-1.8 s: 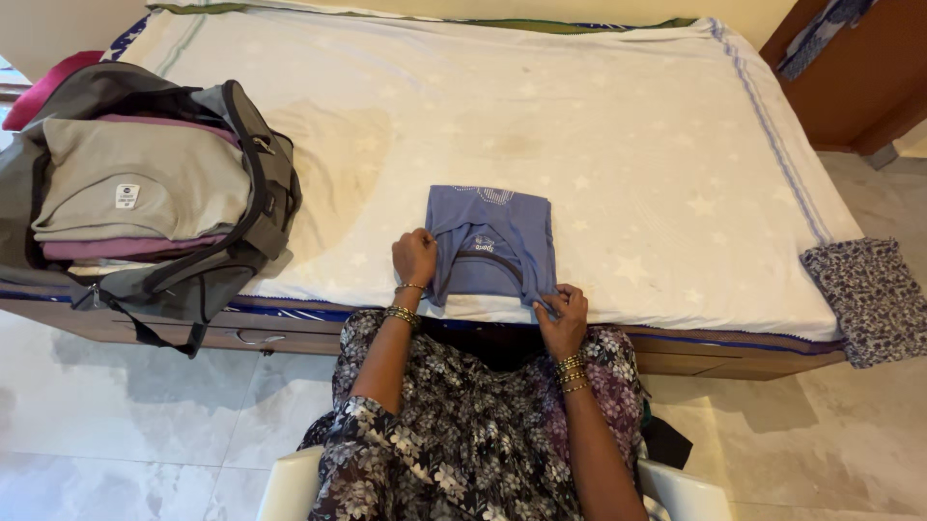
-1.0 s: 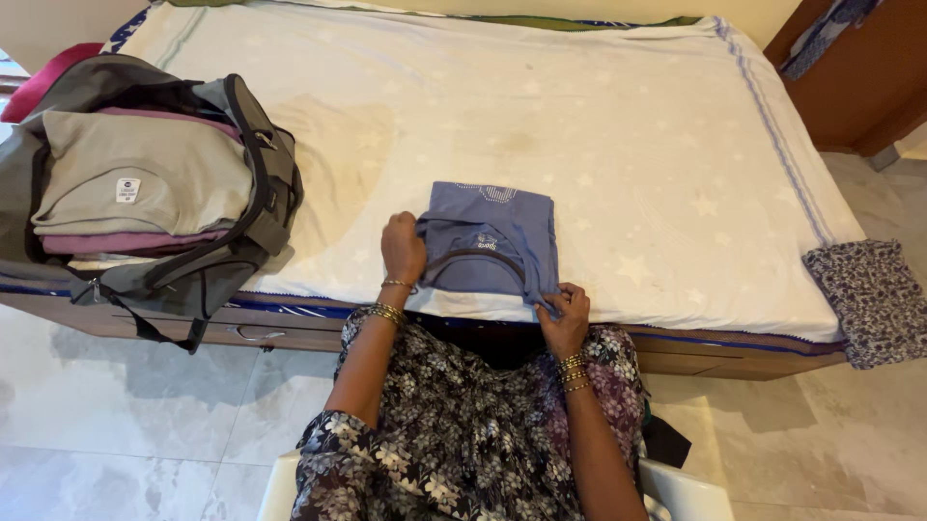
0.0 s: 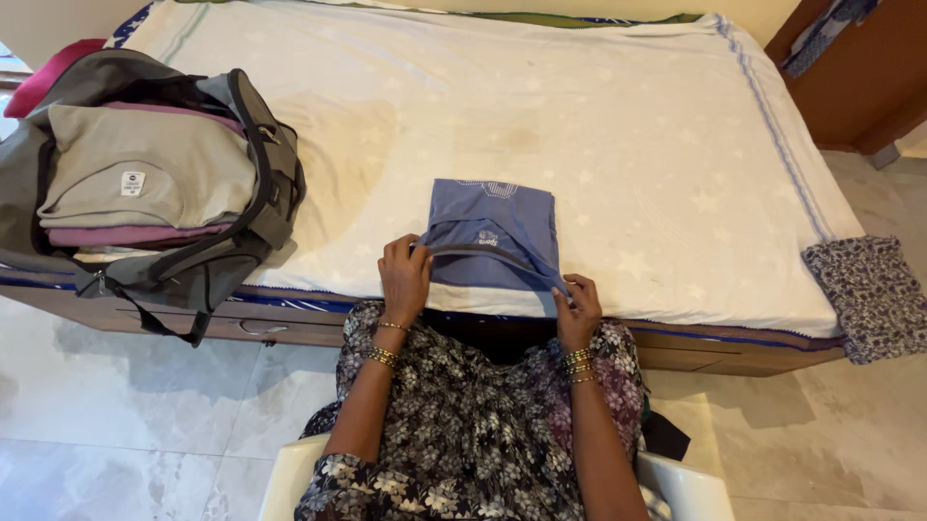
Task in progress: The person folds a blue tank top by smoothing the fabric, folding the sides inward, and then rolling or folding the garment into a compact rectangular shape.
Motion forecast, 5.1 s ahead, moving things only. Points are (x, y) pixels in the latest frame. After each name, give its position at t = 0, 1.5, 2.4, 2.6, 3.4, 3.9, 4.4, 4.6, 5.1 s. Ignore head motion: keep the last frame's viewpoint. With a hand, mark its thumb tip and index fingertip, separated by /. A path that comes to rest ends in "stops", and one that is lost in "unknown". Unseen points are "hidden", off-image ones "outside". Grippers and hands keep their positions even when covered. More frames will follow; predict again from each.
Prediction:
left hand: (431, 261)/(427, 252) (431, 261)/(437, 259) (459, 282)/(459, 273) (459, 284)/(459, 275) (454, 266)/(456, 267) (461, 269)/(439, 257) (478, 278)/(464, 269) (471, 255)/(455, 245) (452, 232)/(440, 226)
right hand: (556, 289)/(561, 282) (474, 256)/(469, 252) (453, 251)/(465, 242) (466, 239)/(473, 235) (463, 240)/(453, 237) (522, 234)/(523, 228) (526, 255)/(534, 250) (521, 255)/(529, 251) (479, 238)/(479, 230)

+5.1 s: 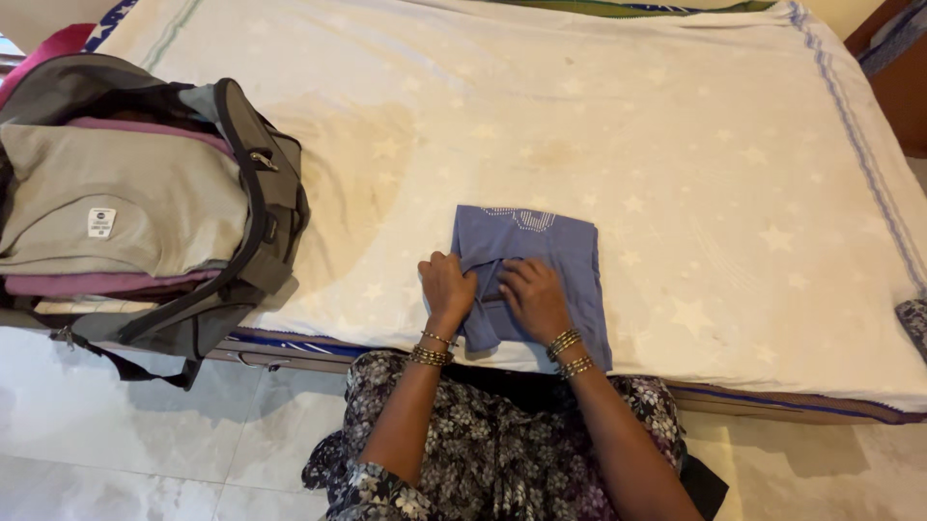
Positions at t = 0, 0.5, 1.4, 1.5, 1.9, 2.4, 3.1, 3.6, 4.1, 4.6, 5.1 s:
left hand: (470, 272)/(457, 265) (458, 263)/(450, 251) (456, 270)/(456, 263) (458, 270)/(456, 261) (482, 282)/(468, 274) (482, 275)/(469, 268) (476, 342)/(473, 327) (448, 349)/(454, 343) (512, 370)/(514, 346) (567, 332)/(567, 320) (565, 373)/(577, 362)
right hand: (502, 290)/(502, 280) (508, 272)/(509, 261) (526, 268)/(528, 256) (534, 272)/(538, 260) (542, 280)/(546, 278) (563, 286)/(563, 276) (569, 379)/(574, 346) (579, 360)/(583, 350) (581, 366)/(573, 345) (582, 340)/(593, 322) (586, 331)/(593, 301)

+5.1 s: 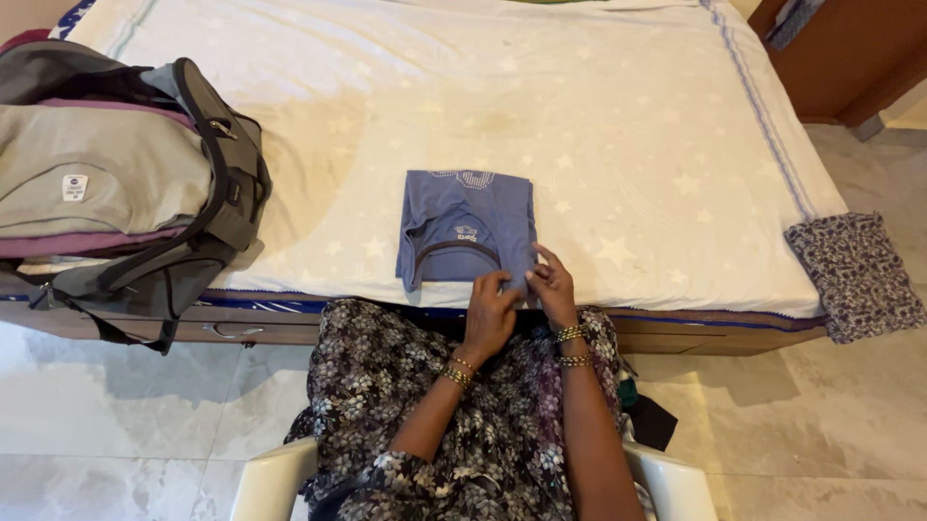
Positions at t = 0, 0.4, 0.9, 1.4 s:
left hand: (509, 306)/(518, 294) (518, 273)/(504, 267) (505, 264)/(498, 256) (510, 262)/(507, 264)

